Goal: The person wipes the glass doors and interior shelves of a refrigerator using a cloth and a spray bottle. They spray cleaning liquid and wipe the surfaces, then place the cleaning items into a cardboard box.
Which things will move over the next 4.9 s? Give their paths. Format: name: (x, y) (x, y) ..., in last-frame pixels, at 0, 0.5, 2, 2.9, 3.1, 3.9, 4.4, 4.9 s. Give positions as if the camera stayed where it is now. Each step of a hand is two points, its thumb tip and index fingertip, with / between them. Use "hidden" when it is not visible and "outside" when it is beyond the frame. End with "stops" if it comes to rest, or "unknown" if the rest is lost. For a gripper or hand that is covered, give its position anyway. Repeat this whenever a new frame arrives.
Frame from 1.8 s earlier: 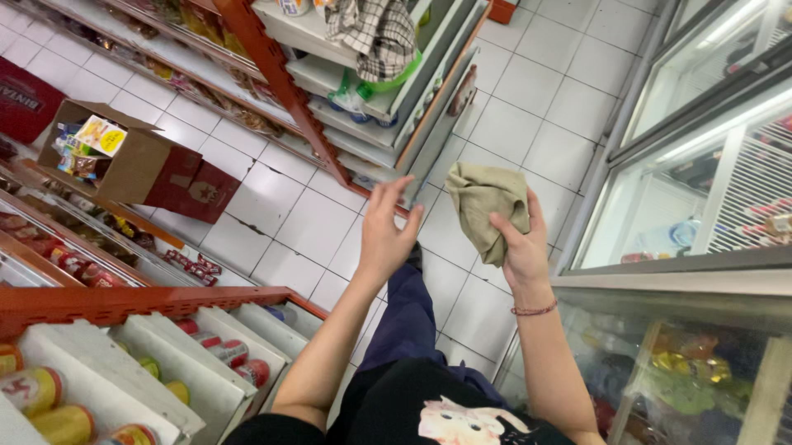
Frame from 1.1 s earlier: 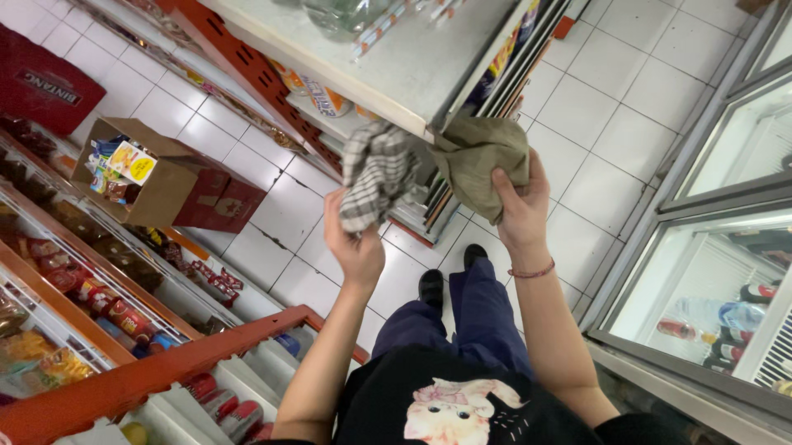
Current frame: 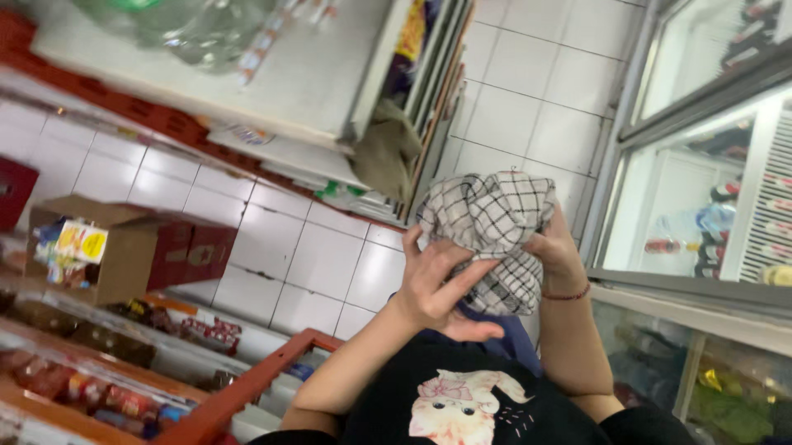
white checkered cloth: (493, 229) (657, 434) hidden hidden hidden hidden hidden hidden
left hand: (498, 322)/(486, 259) outside unknown
right hand: (523, 238)/(507, 181) outside/(674, 429) outside unknown

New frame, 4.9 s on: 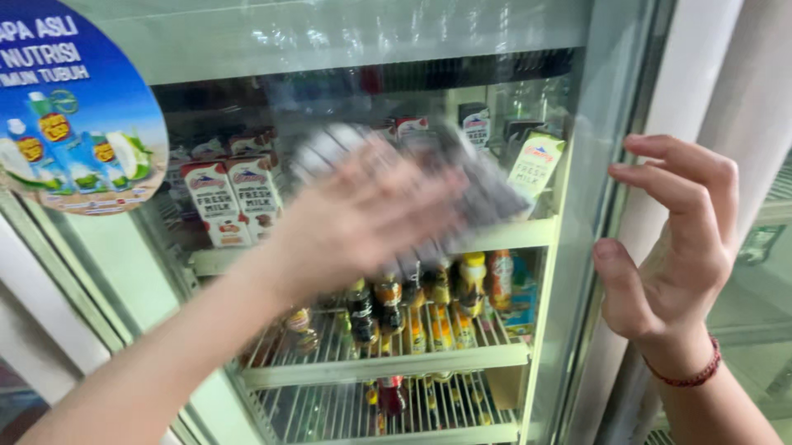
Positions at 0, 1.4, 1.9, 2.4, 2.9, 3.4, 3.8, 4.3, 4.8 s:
white checkered cloth: (427, 185) (187, 408) (285, 384) (430, 362) (523, 374) (604, 318) outside (501, 381) (413, 387)
left hand: (414, 207)/(463, 203) (209, 442)/(221, 414) (298, 421)/(320, 408) (450, 400)/(471, 383) (533, 405)/(564, 396) (597, 367)/(634, 350) outside (496, 434)/(513, 421) (409, 434)/(422, 420)
right hand: (606, 233)/(628, 173) (271, 361)/(298, 309) (345, 421)/(376, 359) (487, 423)/(519, 368) (594, 424)/(622, 369) (623, 405)/(650, 357) outside (512, 422)/(543, 399) (426, 425)/(457, 400)

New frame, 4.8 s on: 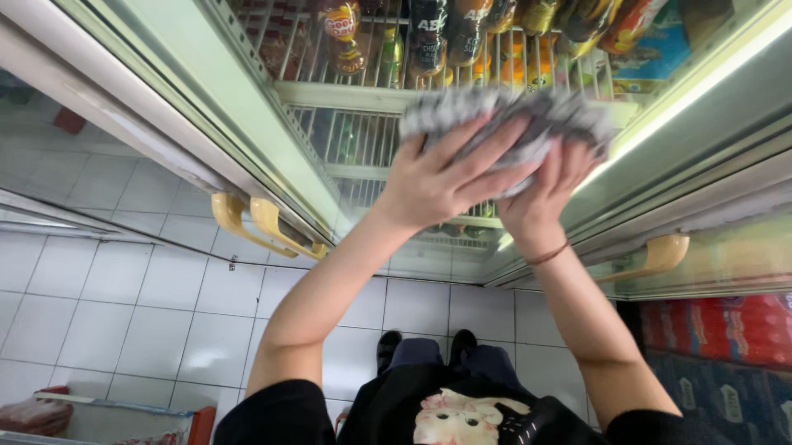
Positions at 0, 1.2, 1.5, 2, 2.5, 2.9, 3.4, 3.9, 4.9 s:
white checkered cloth: (510, 126) (317, 206) (245, 97) (334, 210) (408, 194) (461, 218) (550, 236) (554, 220) (391, 237)
left hand: (502, 178)/(534, 167) (304, 215)/(309, 200) (232, 136)/(222, 119) (317, 239)/(323, 210) (387, 217)/(410, 208) (457, 236)/(471, 221) (539, 252)/(545, 237) (566, 247)/(572, 241) (394, 247)/(396, 242)
right hand: (500, 168)/(555, 149) (348, 214)/(342, 197) (296, 148)/(295, 114) (361, 227)/(349, 212) (432, 212)/(424, 202) (489, 236)/(477, 224) (560, 252)/(569, 235) (545, 284)/(561, 285) (481, 280)/(488, 274)

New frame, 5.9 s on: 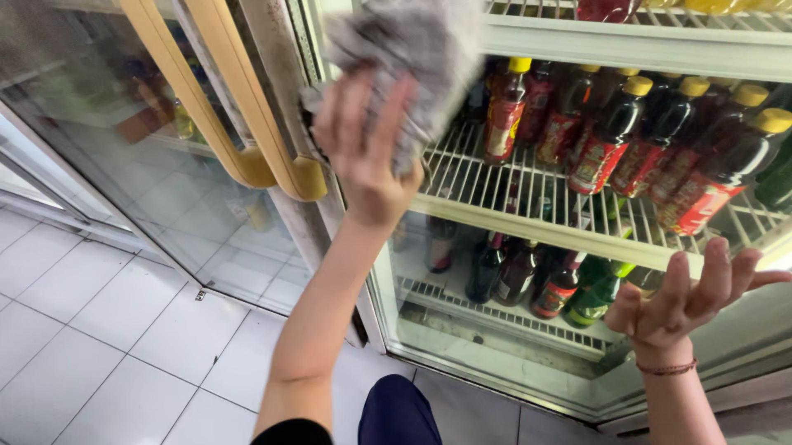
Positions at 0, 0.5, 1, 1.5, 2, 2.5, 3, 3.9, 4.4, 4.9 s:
white checkered cloth: (402, 68) (391, 167) (360, 178) (482, 227) (552, 256) (703, 325) (751, 314) (649, 321) (557, 274) (481, 248)
left hand: (435, 128)/(421, 97) (418, 213)/(394, 188) (401, 224)/(372, 205) (483, 262)/(486, 234) (545, 288)/(575, 275) (686, 340)/(750, 341) (734, 342)/outside (634, 358)/(668, 355) (568, 308)/(583, 309) (495, 298)/(500, 283)
right hand: (636, 291)/(681, 252) (639, 284)/(695, 243) (553, 300)/(581, 259) (478, 299)/(485, 274) (521, 328)/(535, 315) (787, 390)/outside outside (722, 437)/(772, 431) (628, 407)/(679, 399) (540, 368)/(574, 355)

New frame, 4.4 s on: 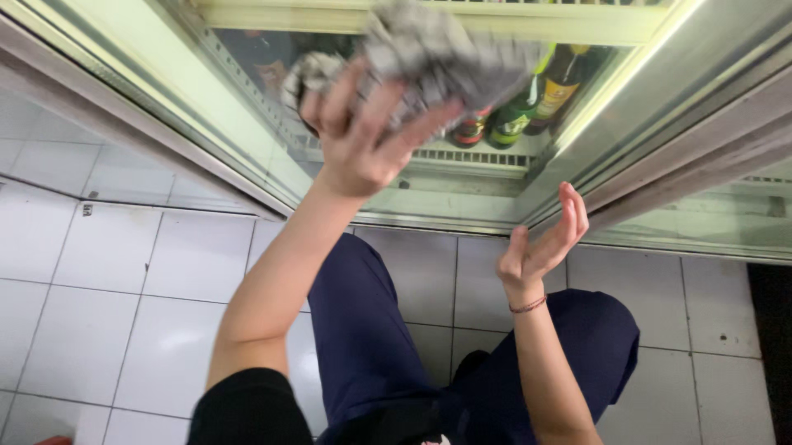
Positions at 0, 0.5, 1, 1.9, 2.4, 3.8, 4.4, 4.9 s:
white checkered cloth: (415, 68) (316, 55) (250, 75) (284, 215) (338, 203) (446, 227) (501, 230) (603, 212)
left hand: (441, 117)/(449, 111) (358, 128)/(348, 102) (297, 135)/(257, 103) (307, 207)/(280, 212) (358, 213)/(348, 212) (449, 233)/(468, 224) (495, 239)/(517, 233) (579, 233)/(601, 224)
right hand: (524, 221)/(574, 201) (425, 203)/(454, 178) (338, 195)/(341, 170) (333, 221)/(334, 205) (361, 231)/(352, 208) (537, 257)/(561, 236) (567, 267)/(589, 251) (562, 270)/(586, 256)

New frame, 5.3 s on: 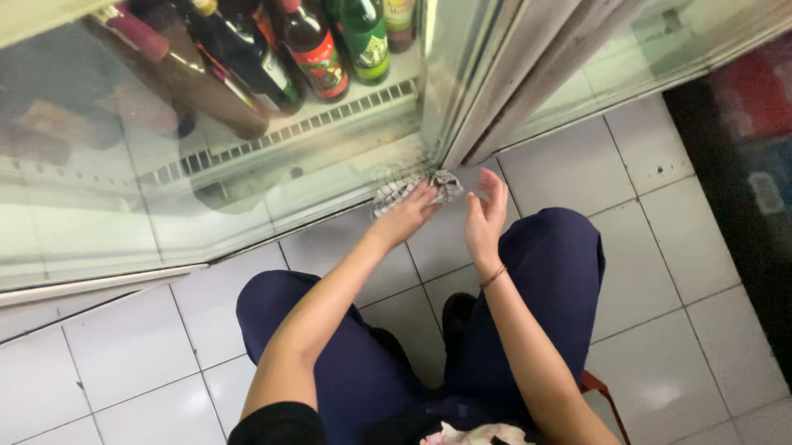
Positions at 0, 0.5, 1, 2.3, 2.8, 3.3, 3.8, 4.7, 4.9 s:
white checkered cloth: (417, 190) (367, 218) outside hidden hidden hidden hidden hidden hidden
left hand: (425, 209)/(438, 190) (352, 254)/(337, 231) outside unknown
right hand: (471, 195)/(481, 170) (388, 226)/(381, 189) (60, 405)/(79, 277) unknown

